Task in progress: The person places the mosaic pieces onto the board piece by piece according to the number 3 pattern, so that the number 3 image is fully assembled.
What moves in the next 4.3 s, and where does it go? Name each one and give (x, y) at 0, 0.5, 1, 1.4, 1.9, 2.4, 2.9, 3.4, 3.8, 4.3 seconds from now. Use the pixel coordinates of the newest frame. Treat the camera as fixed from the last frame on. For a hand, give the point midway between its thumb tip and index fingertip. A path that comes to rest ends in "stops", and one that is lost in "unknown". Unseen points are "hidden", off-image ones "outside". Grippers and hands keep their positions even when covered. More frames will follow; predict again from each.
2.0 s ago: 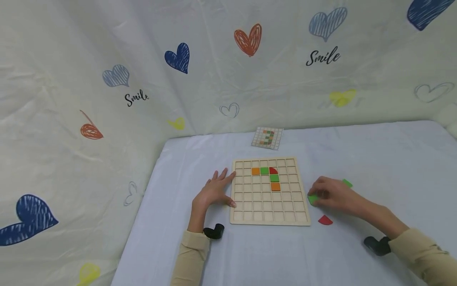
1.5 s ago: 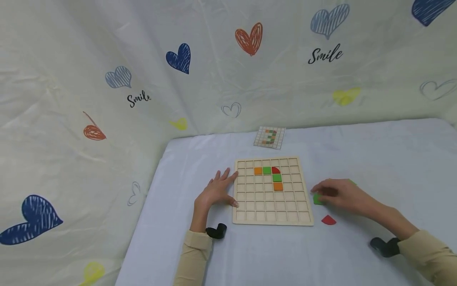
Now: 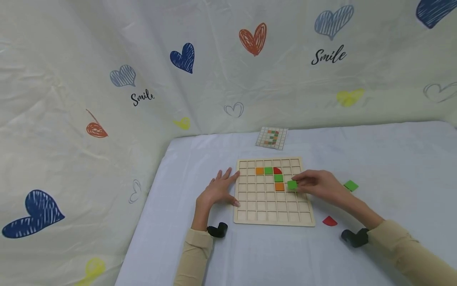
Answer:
green square tile: (292, 185) (279, 184) (271, 186) stops
right hand: (300, 186) (287, 185) (279, 186) (277, 187) (278, 185) (294, 186) (317, 188) (331, 187) (339, 187) (347, 188)

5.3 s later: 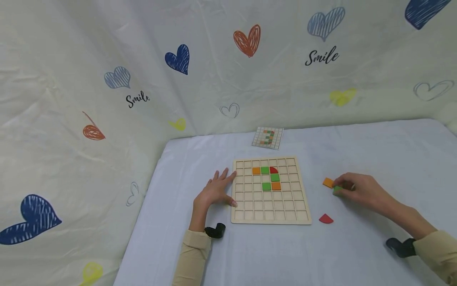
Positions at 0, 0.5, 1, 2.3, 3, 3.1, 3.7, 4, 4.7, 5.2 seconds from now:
green square tile: (338, 190) (327, 189) (317, 187) (282, 193) (277, 195) stops
right hand: (341, 192) (336, 188) (327, 188) (290, 194) (285, 196) (285, 196) (301, 193) (313, 195) (329, 212) (332, 221)

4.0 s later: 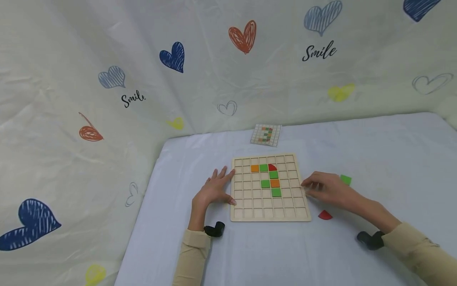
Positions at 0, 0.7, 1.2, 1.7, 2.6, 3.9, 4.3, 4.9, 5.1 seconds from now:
red quarter-circle tile: (325, 214) (325, 214) (323, 215) (323, 216) (298, 202) (277, 202) stops
right hand: (312, 191) (328, 208) (330, 217) (328, 218) (304, 203) (281, 204) (283, 204) (315, 192) (328, 188)

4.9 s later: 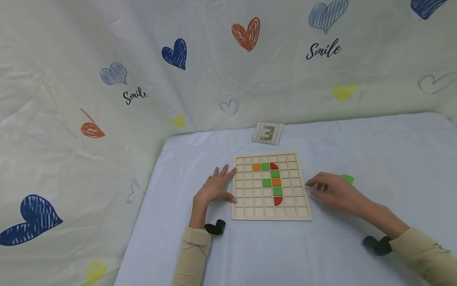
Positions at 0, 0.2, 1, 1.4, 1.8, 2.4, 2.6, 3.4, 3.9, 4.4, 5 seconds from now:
green square tile: (348, 179) (348, 179) (348, 179) (347, 180) (344, 185) (334, 181) (328, 182) (303, 185) (284, 191) (271, 199) (268, 201)
right hand: (316, 191) (329, 188) (352, 180) (353, 180) (350, 182) (343, 183) (338, 183) (311, 187) (293, 194) (279, 201) (276, 203)

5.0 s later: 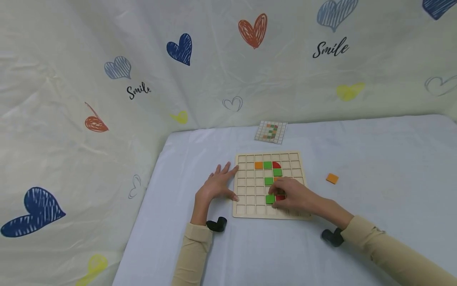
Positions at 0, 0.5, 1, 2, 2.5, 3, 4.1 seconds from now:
orange square tile: (332, 179) (332, 179) (332, 179) (332, 178) (329, 179) (318, 181) (278, 192)
right hand: (278, 202) (288, 196) (314, 185) (339, 180) (337, 176) (328, 182) (286, 195)

